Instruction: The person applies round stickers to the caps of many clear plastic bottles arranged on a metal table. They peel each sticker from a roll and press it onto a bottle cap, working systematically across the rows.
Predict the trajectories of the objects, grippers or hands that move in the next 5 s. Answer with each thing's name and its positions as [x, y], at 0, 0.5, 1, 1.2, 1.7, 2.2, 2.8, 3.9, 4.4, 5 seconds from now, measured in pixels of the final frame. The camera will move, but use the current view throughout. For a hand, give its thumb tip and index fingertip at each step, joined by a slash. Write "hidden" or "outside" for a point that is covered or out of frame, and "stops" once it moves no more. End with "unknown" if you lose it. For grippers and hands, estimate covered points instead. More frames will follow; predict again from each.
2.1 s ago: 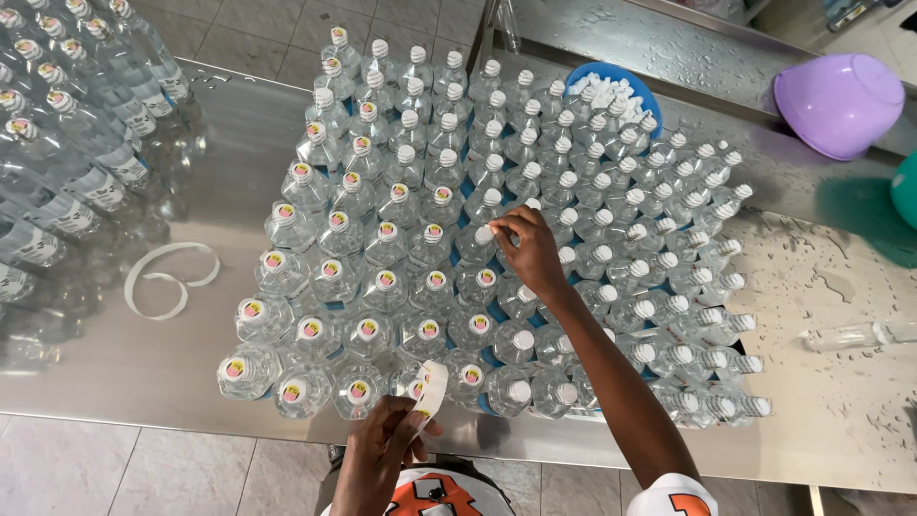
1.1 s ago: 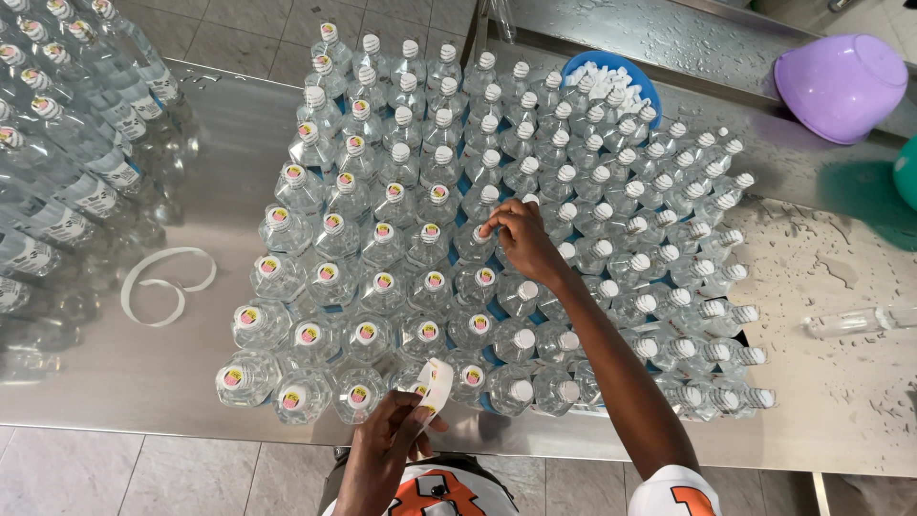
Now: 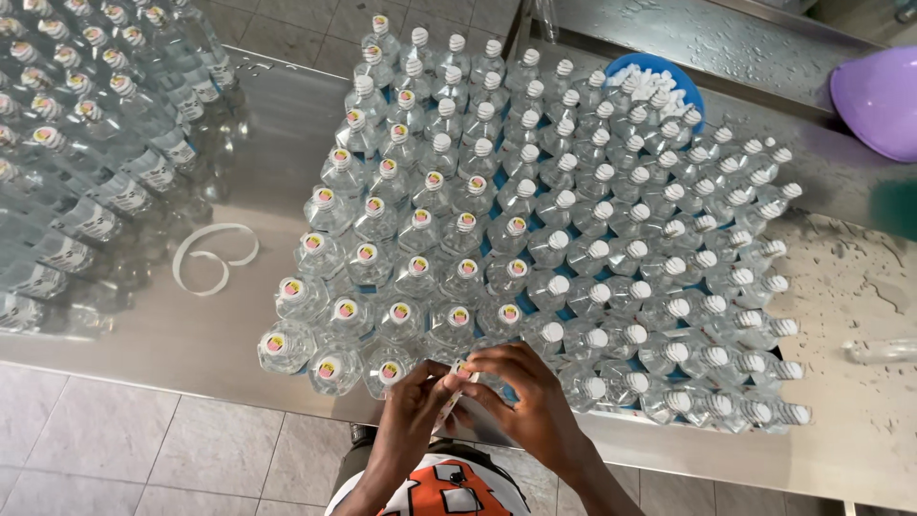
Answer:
white sticker backing strip: [458, 377] [465, 389] [474, 376] [460, 375] [452, 376] [454, 373] [450, 372] [436, 395] [435, 454] [483, 437]
round pink and yellow sticker: hidden [469, 382] [513, 321] [545, 207] [528, 187] stops
round pink and yellow sticker: hidden hidden hidden hidden hidden hidden hidden [444, 390] [450, 445] [556, 381]
left hand: [460, 376]/[462, 391] [471, 390]/[474, 401] [464, 393]/[471, 403] [453, 394]/[461, 403] [443, 392]/[448, 402] [445, 388]/[450, 396] [440, 388]/[446, 399] [436, 399]/[438, 416] [422, 454]/[421, 467] [466, 448]/[471, 460]
right hand: [462, 391]/[465, 369] [481, 396]/[475, 385] [519, 327]/[514, 331] [550, 212]/[550, 210] [534, 185]/[534, 180] [529, 190]/[529, 186] [551, 184]/[533, 192] [443, 411]/[445, 393] [455, 453]/[446, 442] [567, 388]/[562, 379]

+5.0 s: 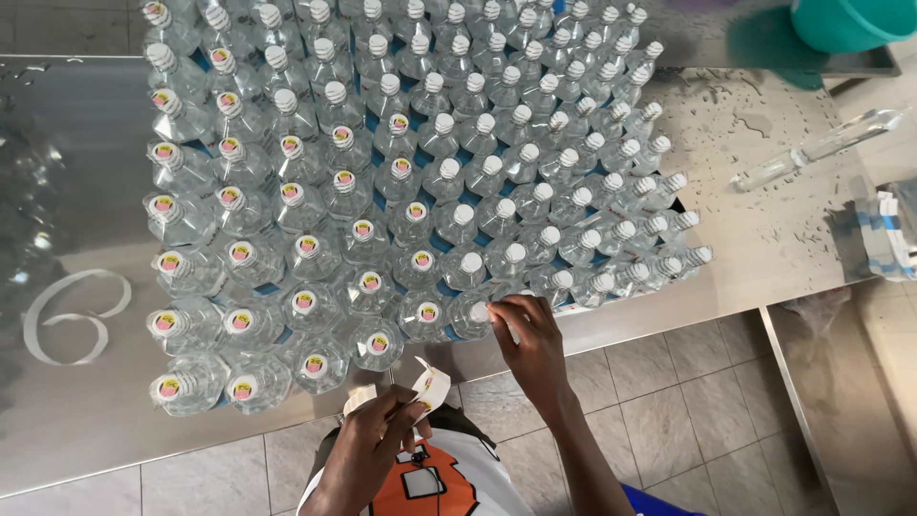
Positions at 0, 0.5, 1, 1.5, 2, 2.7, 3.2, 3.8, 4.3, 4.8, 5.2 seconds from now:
white sticker backing strip: [430, 390] [436, 381] [431, 377] [426, 371] [397, 377] [410, 409] [461, 355] [458, 354] [438, 357] stops
round pink and yellow sticker: hidden hidden hidden hidden [422, 383] [439, 406] [483, 257] [473, 262] stops
left hand: [416, 407]/[426, 416] [426, 399]/[434, 411] [422, 397]/[430, 409] [420, 382]/[417, 409] [414, 396]/[422, 413] [416, 425]/[424, 431] [460, 371]/[466, 396] [458, 369]/[470, 388] [436, 375]/[444, 393] stops
right hand: [495, 313]/[488, 307] [485, 319]/[482, 314] [504, 317]/[484, 322] [498, 320]/[482, 317] [428, 404]/[425, 383] [446, 410]/[444, 407] [489, 260]/[484, 254] [482, 264]/[479, 259] [482, 259]/[479, 252] [481, 266]/[477, 259] [496, 251]/[481, 267]

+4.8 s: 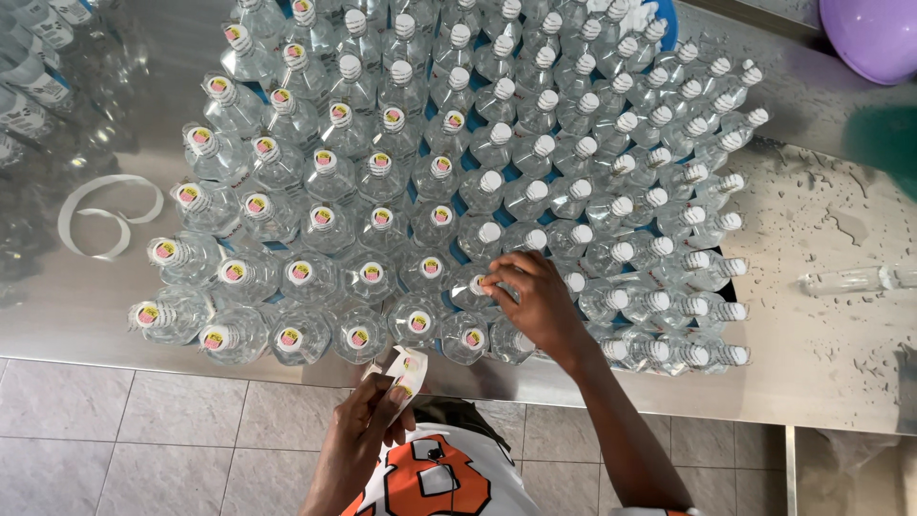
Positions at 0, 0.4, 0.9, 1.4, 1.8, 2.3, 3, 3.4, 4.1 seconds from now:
white sticker backing strip: [408, 371] [409, 370] [410, 374] [415, 387] [406, 408] [431, 399] [443, 359] stops
round pink and yellow sticker: hidden hidden hidden hidden [421, 409] [453, 391] [494, 230] stops
left hand: [399, 390]/[407, 409] [400, 390]/[405, 409] [401, 391]/[407, 409] [419, 391]/[420, 408] [415, 417]/[419, 433] [435, 409]/[431, 429] [442, 377]/[446, 397] [444, 374]/[445, 394] [442, 376]/[439, 401]
right hand: [487, 291]/[485, 283] [507, 281]/[487, 292] [506, 287]/[486, 290] [429, 407]/[430, 384] [429, 429]/[426, 414] [461, 396]/[453, 391] [499, 231]/[497, 222] [497, 235]/[496, 229] [506, 232]/[489, 235]

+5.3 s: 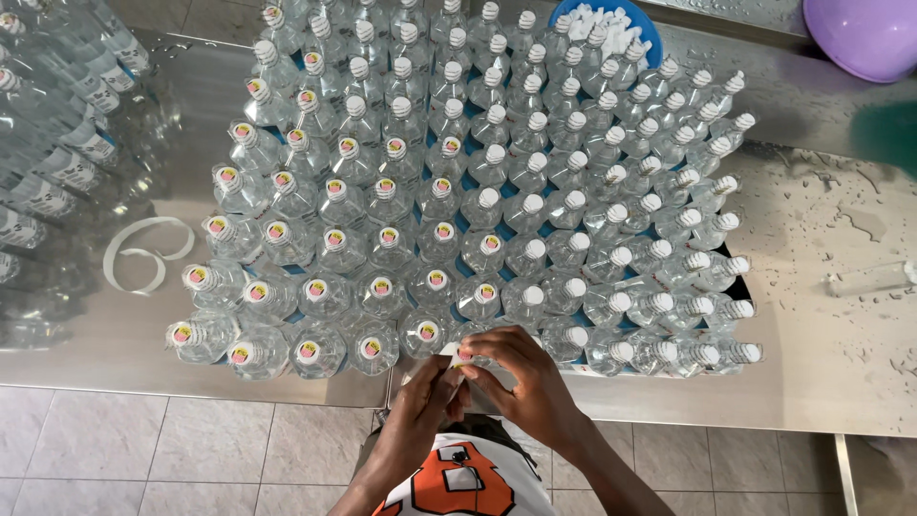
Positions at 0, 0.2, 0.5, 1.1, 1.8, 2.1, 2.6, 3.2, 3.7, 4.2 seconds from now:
white sticker backing strip: [451, 357] [456, 365] [457, 376] [451, 357] [448, 348] [451, 346] [449, 346] [449, 349] [441, 343] [447, 361]
round pink and yellow sticker: hidden [462, 361] [466, 370] [503, 194] [488, 195] stops
left hand: [453, 374]/[464, 389] [459, 373]/[456, 393] [457, 381]/[461, 392] [443, 383]/[449, 403] [441, 371]/[447, 390] [442, 371]/[448, 386] [441, 372]/[452, 386] [440, 374]/[444, 396] [439, 356]/[438, 376] [450, 365]/[455, 387]
right hand: [464, 373]/[462, 352] [472, 376]/[468, 362] [478, 376]/[469, 367] [509, 194]/[505, 190] [496, 189]/[493, 185] [490, 194]/[489, 191] [498, 191]/[486, 188] [510, 192]/[493, 202] [461, 342]/[454, 321] [462, 369]/[457, 355]

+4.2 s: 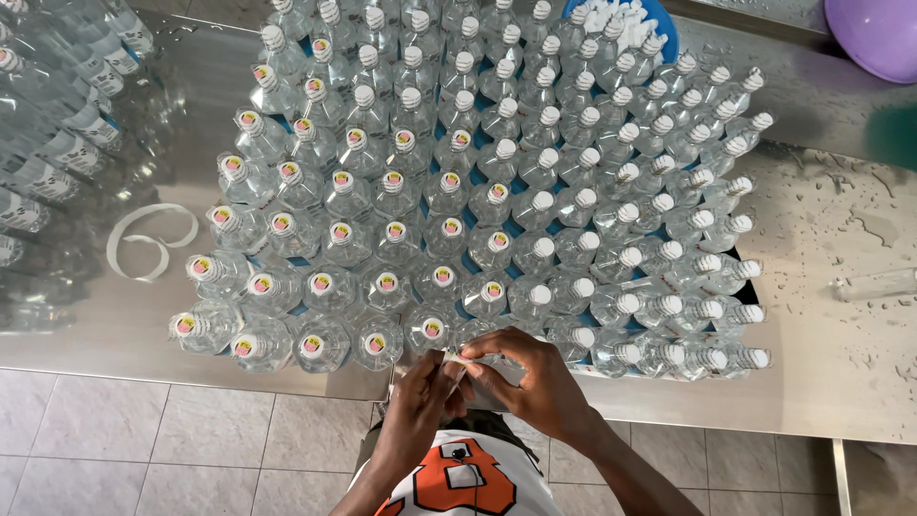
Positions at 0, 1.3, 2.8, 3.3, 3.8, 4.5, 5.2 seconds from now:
white sticker backing strip: [453, 361] [452, 342] [452, 339] [445, 330] [452, 345] [450, 362] [465, 355]
round pink and yellow sticker: [457, 357] [509, 142] stops
round pink and yellow sticker: hidden hidden hidden hidden [455, 364] [455, 376] [550, 270]
left hand: [456, 366]/[461, 387] [445, 361]/[454, 380] [443, 358]/[453, 376] [438, 344]/[454, 356] [450, 373]/[450, 400] [453, 384]/[443, 403] [461, 379]/[457, 397]
right hand: [469, 370]/[463, 356] [515, 139]/[515, 136] [527, 140]/[508, 149] [474, 343]/[472, 326] [461, 370]/[453, 357] [462, 389]/[460, 375] [557, 277]/[552, 278]

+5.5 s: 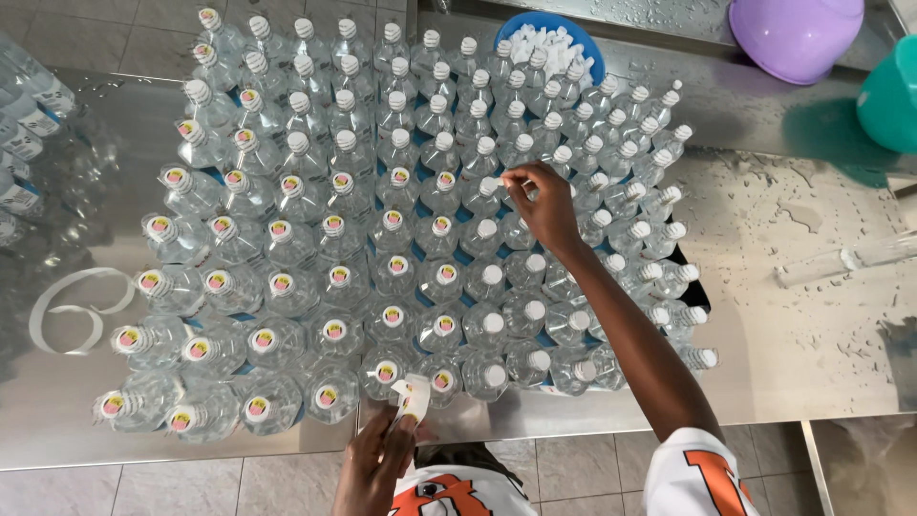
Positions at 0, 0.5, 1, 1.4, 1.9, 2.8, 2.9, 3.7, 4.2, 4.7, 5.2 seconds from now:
white sticker backing strip: [413, 397] [411, 387] [414, 385] [407, 395] [397, 407] [377, 485] [383, 482] [430, 434] [432, 419] [430, 412] [428, 411]
round pink and yellow sticker: hidden hidden hidden hidden [388, 397] [408, 500] [414, 501] [511, 235] [492, 220] stops
left hand: [408, 420]/[413, 446] [408, 406]/[409, 437] [410, 403]/[429, 408] [401, 416]/[409, 436] [381, 403]/[404, 424] [403, 501]/outside [407, 500]/[413, 505] [438, 457]/[440, 477] [436, 437]/[445, 455] [433, 429]/[443, 447] [431, 428]/[440, 450]
right hand: [505, 182]/[503, 177] [495, 180]/[494, 175] [488, 190]/[490, 187] [501, 182]/[490, 191] [464, 305]/[470, 304] [419, 498]/[407, 494] [425, 496]/[412, 496] [518, 235]/[514, 230] [495, 221]/[493, 217] stops

